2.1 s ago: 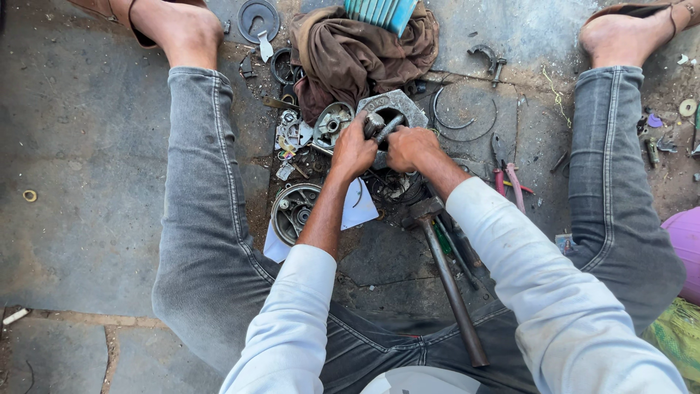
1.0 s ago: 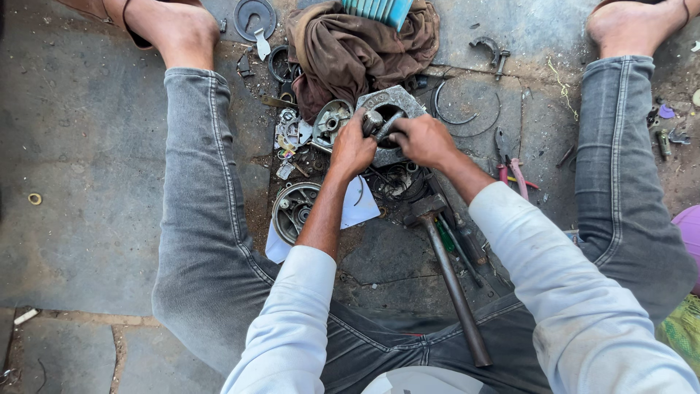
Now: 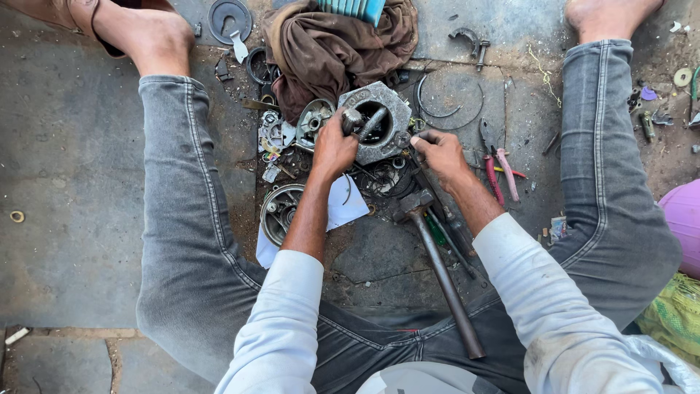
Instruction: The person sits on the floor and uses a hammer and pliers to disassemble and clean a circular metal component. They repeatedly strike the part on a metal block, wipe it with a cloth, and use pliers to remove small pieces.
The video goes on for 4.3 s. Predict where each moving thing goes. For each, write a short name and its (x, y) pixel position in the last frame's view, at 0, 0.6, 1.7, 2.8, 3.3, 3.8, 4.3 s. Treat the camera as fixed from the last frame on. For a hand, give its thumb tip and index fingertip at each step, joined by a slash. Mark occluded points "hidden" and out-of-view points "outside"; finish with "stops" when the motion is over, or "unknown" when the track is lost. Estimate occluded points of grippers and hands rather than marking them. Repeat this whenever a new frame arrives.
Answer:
short shiny metal shaft: (351, 119) (351, 120) (349, 122) (293, 103) (304, 96) (300, 94) (295, 96)
brown cloth: (337, 51) (337, 51) (337, 51) (338, 31) (336, 40) stops
small black ring: (422, 137) (421, 139) (436, 108) stops
left hand: (349, 138)/(344, 107) (350, 137)/(346, 108) (349, 135)/(349, 109) (314, 102)/(299, 94) (326, 85)/(322, 86) (322, 86)/(322, 95) (316, 89)/(317, 92)
right hand: (413, 140)/(412, 142) (413, 142)/(410, 146) (443, 126)/(471, 114) (329, 61)/(316, 53) (335, 74)/(342, 63) (331, 81)/(336, 67) (339, 79)/(367, 61)

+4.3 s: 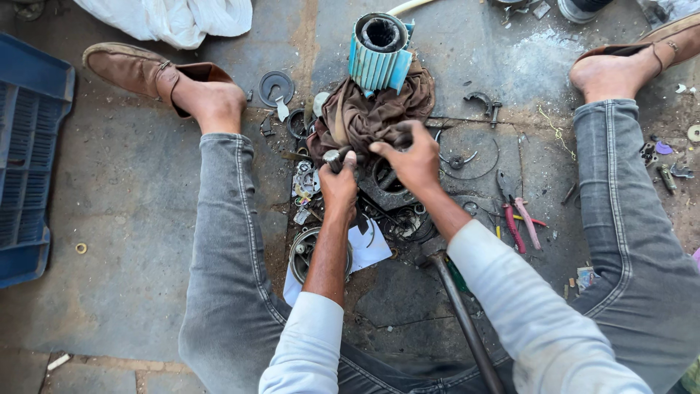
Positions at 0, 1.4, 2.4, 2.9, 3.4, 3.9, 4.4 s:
round metal housing cover: hidden (362, 195) (373, 204) (385, 199) (419, 199) (422, 209) (416, 200)
short shiny metal shaft: (332, 160) hidden (358, 200) stops
brown cloth: (366, 115) (380, 126) stops
dark steel rod: hidden (514, 217) (484, 222) (482, 223) (478, 226) (482, 229) (495, 240)
left hand: (351, 154)/(351, 156) (348, 203)/(351, 203) (375, 213)/(348, 203) (386, 212)/(364, 193) (418, 226)/(395, 181) (424, 234)/(400, 188) (414, 228)/(393, 179)
right hand: (373, 148)/(397, 133) (485, 241)/(484, 245) (469, 247)/(471, 249) (469, 247)/(470, 241) (468, 247)/(472, 242) (473, 248)/(485, 246) (482, 260)/(496, 255)

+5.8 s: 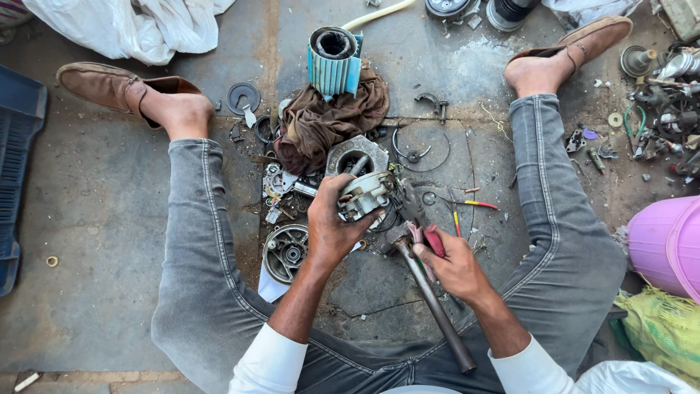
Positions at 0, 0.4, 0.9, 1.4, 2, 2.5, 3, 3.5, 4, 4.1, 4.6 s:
round metal housing cover: (366, 195) (373, 197) (376, 196) (379, 197) (378, 200) (373, 203) (374, 208) (375, 208) (381, 241) (384, 232) (381, 228)
pink-handled pliers: (423, 230) (421, 231) (417, 229) (416, 234) (420, 240) (419, 239) (425, 243) (423, 242) (434, 251) stops
left hand: (382, 212)/(353, 178) (378, 215)/(366, 179) (375, 215)/(372, 180) (376, 219)/(373, 178) (392, 221)/(375, 171) (388, 223)/(365, 173) (386, 224)/(360, 192) (384, 229)/(361, 197) (374, 255)/(402, 211) (394, 259)/(397, 202) (397, 249)/(382, 186)
right hand: (415, 248)/(417, 242) (414, 249)/(418, 230) (409, 248)/(423, 218) (407, 258)/(416, 240) (415, 258)/(423, 246) (415, 261)/(422, 244) (421, 267)/(425, 248) (423, 267)/(429, 247) (444, 262)/(436, 233) (440, 261)/(437, 234) (435, 270)/(432, 239)

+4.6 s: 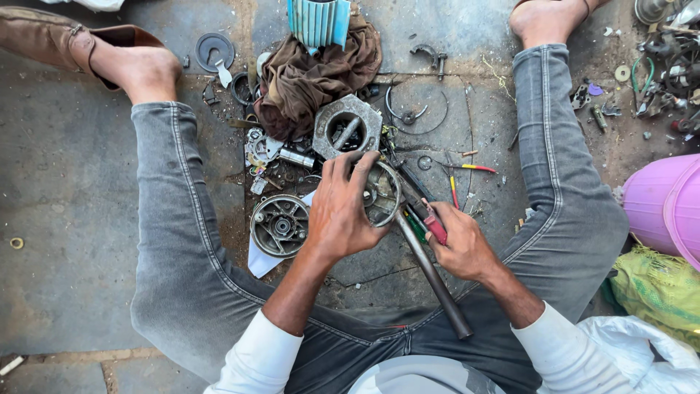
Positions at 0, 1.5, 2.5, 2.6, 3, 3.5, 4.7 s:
round metal housing cover: (374, 194) (365, 230) (356, 204) (356, 205) (360, 200) (376, 204) (367, 192)
pink-handled pliers: (428, 216) (436, 221) (443, 227) (444, 229) (445, 242) (424, 245) (422, 230)
left hand: (392, 216)/(374, 147) (351, 207)/(387, 216) (328, 163)/(391, 182) (328, 164)/(392, 182) (330, 184)/(388, 169) (374, 228)/(392, 166) (354, 171)/(383, 164)
right hand: (431, 234)/(428, 202) (446, 226)/(442, 202) (434, 249)/(433, 226) (434, 251)/(432, 229) (439, 268)/(442, 242) (424, 268)/(426, 237) (436, 255)/(433, 226)

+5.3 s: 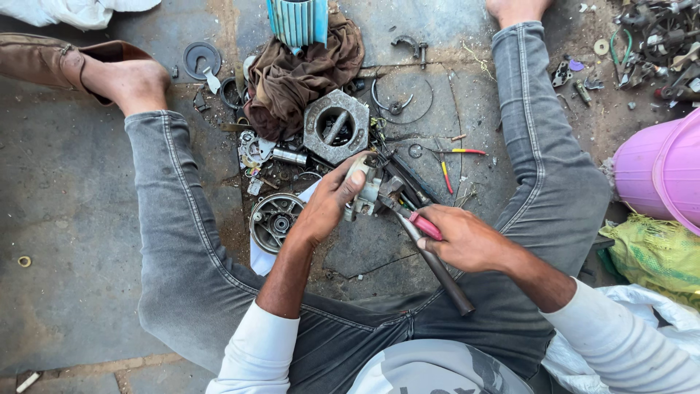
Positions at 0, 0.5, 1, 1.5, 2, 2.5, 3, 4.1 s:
round metal housing cover: (363, 186) (363, 186) (358, 191) (356, 191) (307, 170) (312, 174) (321, 176) (354, 186)
pink-handled pliers: (413, 218) (407, 220) (403, 229) (415, 232) (438, 233) (406, 233) (407, 231) (433, 210)
left hand: (361, 176)/(369, 153) (365, 175)/(366, 158) (352, 183)/(371, 165) (343, 189)/(370, 164) (259, 151)/(306, 137) (248, 156)/(329, 133) (253, 144)/(346, 133) (378, 228)/(364, 141)
right hand: (419, 243)/(418, 220) (410, 243)/(414, 226) (409, 257)/(410, 245) (413, 261)/(422, 263) (439, 269)/(436, 250) (404, 263)/(407, 260) (413, 263)/(414, 270) (430, 233)/(433, 214)

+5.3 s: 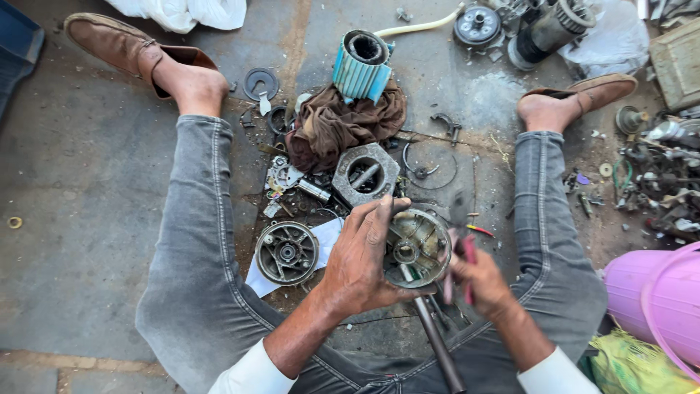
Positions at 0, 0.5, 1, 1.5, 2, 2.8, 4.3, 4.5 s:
round metal housing cover: (413, 248) (411, 239) (397, 227) (392, 223) (388, 221) (378, 211) (369, 178) (369, 177)
pink-handled pliers: (459, 247) (474, 226) (473, 228) (468, 228) (467, 227) (462, 228) (446, 239) (443, 238)
left hand: (426, 294)/(384, 197) (426, 282)/(376, 196) (420, 262)/(365, 183) (418, 255)/(356, 174) (416, 251)/(351, 171) (410, 242)/(341, 167) (374, 204)/(358, 185) (372, 203)/(362, 187)
right hand: (450, 259)/(442, 254) (463, 239)/(458, 231) (461, 238)/(458, 232) (457, 240)/(454, 231) (456, 241)/(453, 233) (452, 242)/(450, 238) (437, 253)/(441, 250) (435, 254)/(440, 251)

